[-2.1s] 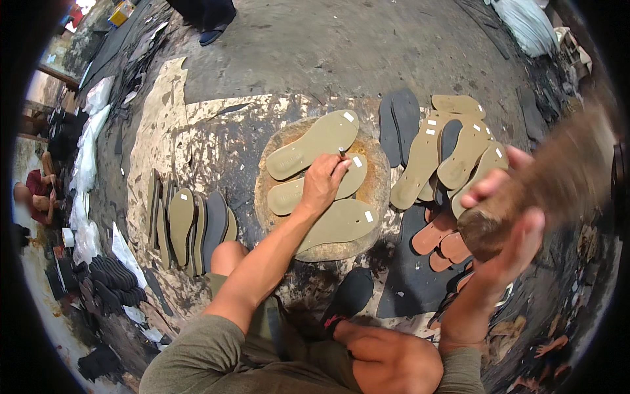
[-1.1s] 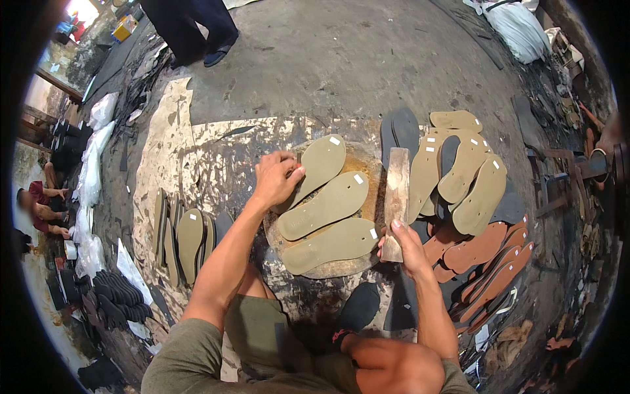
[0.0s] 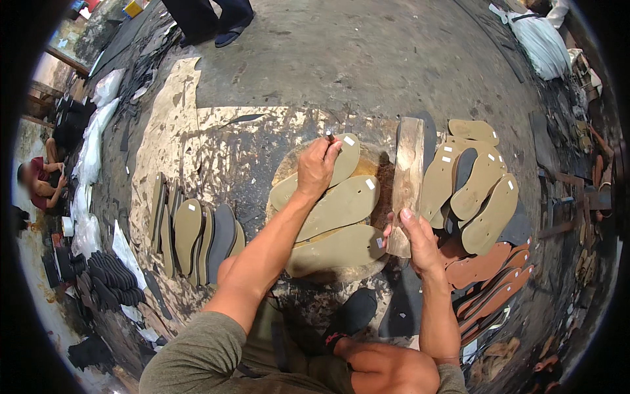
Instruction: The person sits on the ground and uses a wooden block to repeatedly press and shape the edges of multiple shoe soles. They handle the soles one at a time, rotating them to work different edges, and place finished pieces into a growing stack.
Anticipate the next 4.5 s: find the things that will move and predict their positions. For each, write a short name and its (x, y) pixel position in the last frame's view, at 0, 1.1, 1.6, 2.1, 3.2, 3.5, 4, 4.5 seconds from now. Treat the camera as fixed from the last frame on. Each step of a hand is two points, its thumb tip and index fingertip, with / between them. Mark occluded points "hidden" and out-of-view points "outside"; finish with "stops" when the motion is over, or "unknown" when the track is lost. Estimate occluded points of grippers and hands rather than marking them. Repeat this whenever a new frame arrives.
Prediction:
wooden block mallet: (407, 187) (365, 174) (378, 184) (494, 287) (489, 155) (330, 205) (345, 200) (368, 211)
small metal hole punch: (331, 138) (340, 149) (284, 168) (298, 169) (302, 182) (306, 195) (314, 219) (300, 197)
left hand: (335, 142)/(333, 142) (339, 155)/(336, 148) (287, 167)/(291, 170) (300, 179)/(297, 173) (310, 190)/(306, 186) (307, 196)/(310, 186) (316, 216)/(317, 215) (307, 201)/(306, 201)
right hand: (406, 210)/(389, 218) (372, 196)/(364, 207) (380, 209)/(367, 218) (386, 251)/(395, 193) (481, 220)/(423, 192) (338, 231)/(344, 230) (340, 223)/(327, 216) (371, 234)/(358, 236)

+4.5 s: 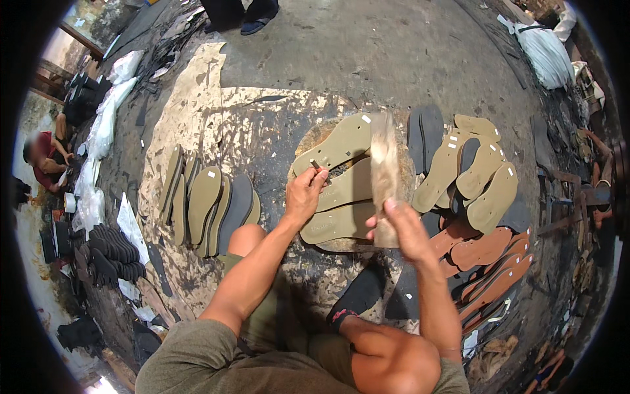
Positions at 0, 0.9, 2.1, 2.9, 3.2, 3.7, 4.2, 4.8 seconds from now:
wooden block mallet: (385, 179) (365, 213) (366, 220) (374, 230) (398, 213) (380, 230) (377, 242) (373, 242)
small metal hole punch: (319, 170) (323, 190) (296, 216) (326, 203) (328, 199) (343, 209) (332, 213) (340, 215)
left hand: (325, 174)/(324, 176) (329, 187)/(329, 189) (304, 219)/(301, 220) (330, 203)/(332, 200) (336, 205)/(335, 203) (345, 218)/(341, 210) (340, 220)/(337, 217) (347, 224)/(344, 218)
right hand: (388, 199)/(374, 204) (371, 229)/(360, 240) (366, 243)/(363, 233) (373, 250)/(371, 250) (401, 237)/(389, 242) (381, 256)/(374, 264) (380, 259)/(370, 264) (377, 268)/(370, 268)

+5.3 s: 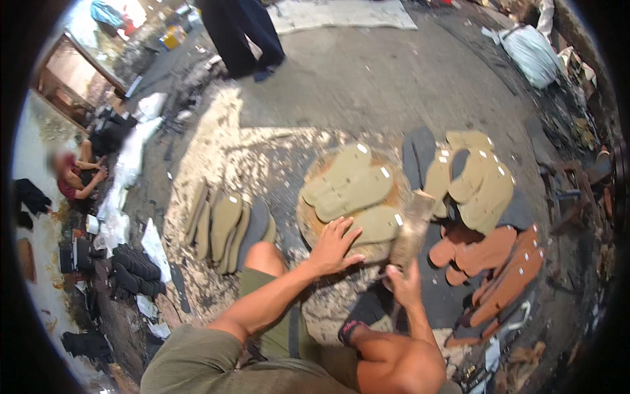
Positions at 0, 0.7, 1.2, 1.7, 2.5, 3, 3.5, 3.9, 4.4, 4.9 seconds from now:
wooden block mallet: (409, 239) (399, 206) (400, 202) (399, 200) (422, 208) (424, 208) (428, 216) (431, 214) (415, 218) (414, 218)
small metal hole punch: hidden hidden (366, 228) (364, 224) (397, 232) (392, 243) (399, 250) (394, 244) (389, 236) (376, 234)
olive sandal sole: (354, 194) (350, 168) (515, 214) (511, 231) stops
olive sandal sole: (364, 228) (352, 177) hidden hidden hidden hidden hidden hidden hidden hidden
olive sandal sole: hidden hidden hidden hidden hidden hidden (193, 204) (199, 197) (346, 174) (353, 239)
olive sandal sole: hidden hidden hidden hidden hidden hidden (199, 203) (204, 198) (353, 180) (347, 203)
olive sandal sole: hidden hidden hidden hidden hidden hidden (206, 203) (210, 200) (357, 186) (340, 170)
left hand: (360, 254)/(359, 230) (327, 202)/(327, 168) (412, 190)/(412, 148) (213, 231)/(196, 229) (243, 255)/(224, 235) (218, 239)/(198, 226) (198, 220)/(182, 206) (211, 217)/(192, 201) (335, 204)/(341, 174) (350, 261)/(357, 238)
right hand: (390, 268)/(397, 255) (383, 226)/(380, 224) (383, 218)/(385, 213) (379, 216)/(378, 216) (412, 223)/(400, 225) (416, 224)/(405, 224) (426, 227)/(414, 231) (420, 231)/(410, 234) (404, 229)/(397, 230) (398, 245)/(404, 232)

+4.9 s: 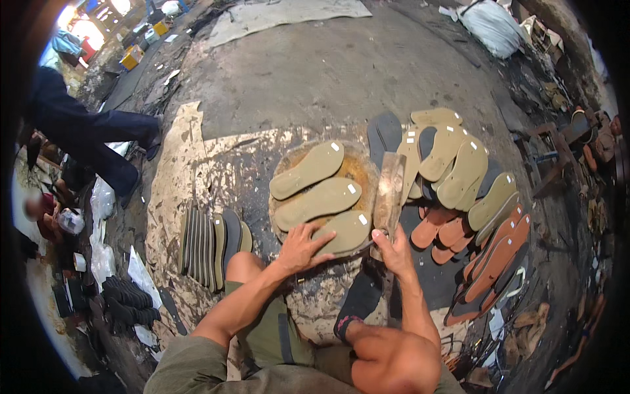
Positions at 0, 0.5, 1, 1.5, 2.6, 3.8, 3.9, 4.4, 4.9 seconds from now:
wooden block mallet: (388, 204) (371, 203) (378, 217) (377, 229) (378, 229) (368, 193) (377, 147) (355, 167) (350, 152)
small metal hole punch: (353, 225) (337, 225) (331, 206) (342, 200) (330, 174) (315, 147) (314, 144) (317, 151) (281, 167)
left hand: (331, 257)/(334, 233) (345, 236)/(345, 234) (338, 208)/(339, 206) (349, 210)/(347, 206) (335, 181)/(334, 181) (318, 148)/(318, 152) (320, 148)/(320, 149) (317, 146)/(317, 146) (286, 169)/(286, 169)
right hand: (376, 234)/(381, 219) (366, 229)/(375, 217) (370, 239)/(373, 233) (378, 239)/(373, 243) (380, 244)/(373, 256) (372, 208)/(366, 226) (380, 167)/(376, 189) (356, 180)/(357, 195) (354, 165)/(348, 186)

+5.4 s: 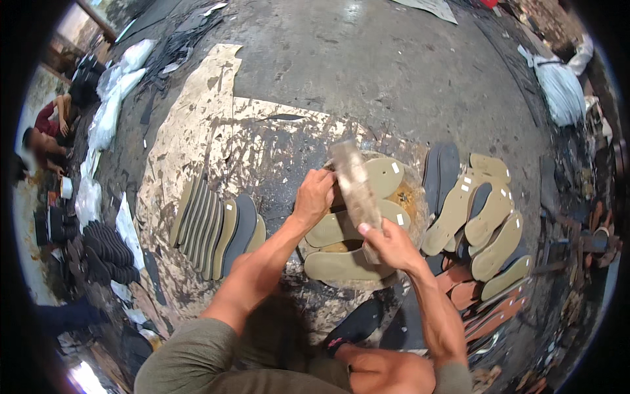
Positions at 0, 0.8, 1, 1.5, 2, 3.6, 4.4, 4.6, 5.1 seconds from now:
wooden block mallet: (358, 199) (534, 213) (359, 217) (372, 225) (511, 194) (376, 251) (385, 256) (388, 262) (470, 367)
small metal hole punch: (330, 174) (338, 186) (334, 191) (322, 201) (331, 197) (346, 231) (336, 260) (339, 234) (350, 237)
left hand: (339, 181)/(336, 172) (340, 197)/(337, 192) (340, 202)/(342, 194) (329, 200)/(327, 202) (337, 209)/(331, 207) (341, 228)/(342, 218) (337, 253)/(342, 252) (344, 238)/(344, 234) (350, 249)/(347, 242)
right hand: (364, 227)/(368, 236) (526, 230)/(482, 205) (360, 237)/(372, 240) (376, 239)/(367, 252) (517, 236)/(466, 217) (374, 280)/(370, 284) (378, 278)/(376, 272) (386, 284)/(377, 281) (421, 330)/(420, 291)

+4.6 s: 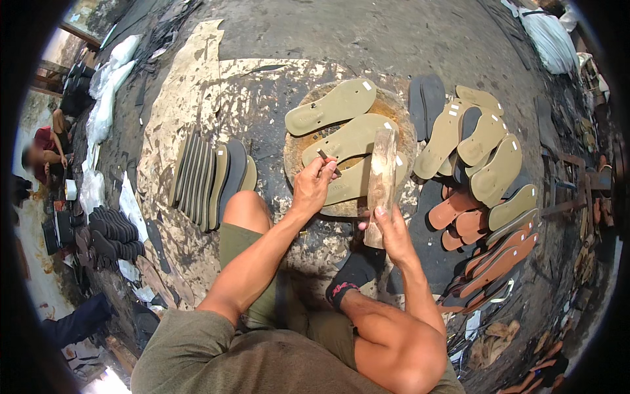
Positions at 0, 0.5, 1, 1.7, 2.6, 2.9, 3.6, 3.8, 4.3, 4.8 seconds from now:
wooden block mallet: (381, 187) (488, 280) (370, 205) (374, 207) (432, 180) (401, 155) (417, 159) (413, 157) (402, 160) (412, 159)
small metal hole punch: (328, 163) (339, 164) (334, 179) hidden (390, 204) (368, 183) (381, 182) (381, 184) (373, 183) (374, 181)
olive sandal sole: (354, 183) (354, 183) (354, 183) (354, 183) (378, 145) (351, 110) hidden hidden hidden hidden
olive sandal sole: (348, 141) (348, 141) (348, 141) (348, 141) (356, 134) (333, 101) (513, 204) stops
bunch of olive sandal soles: hidden hidden hidden hidden hidden hidden (176, 172) (185, 167) (195, 169) (354, 101)
left hand: (332, 165)/(334, 164) (340, 176)/(337, 170) (340, 180)/(339, 182) (343, 200)/(345, 194) (335, 170)/(341, 133) (309, 139)/(315, 99) (221, 121)/(201, 115) (196, 182)/(171, 172) (198, 183)/(183, 165) (322, 129)/(332, 98)
right hand: (382, 209)/(373, 210) (417, 230)/(409, 188) (373, 229)/(366, 235) (376, 236)/(369, 237) (407, 205)/(408, 195) (385, 180)/(387, 170) (400, 175)/(394, 179) (400, 176)/(394, 182) (388, 180)/(382, 183) (393, 178)/(387, 176)

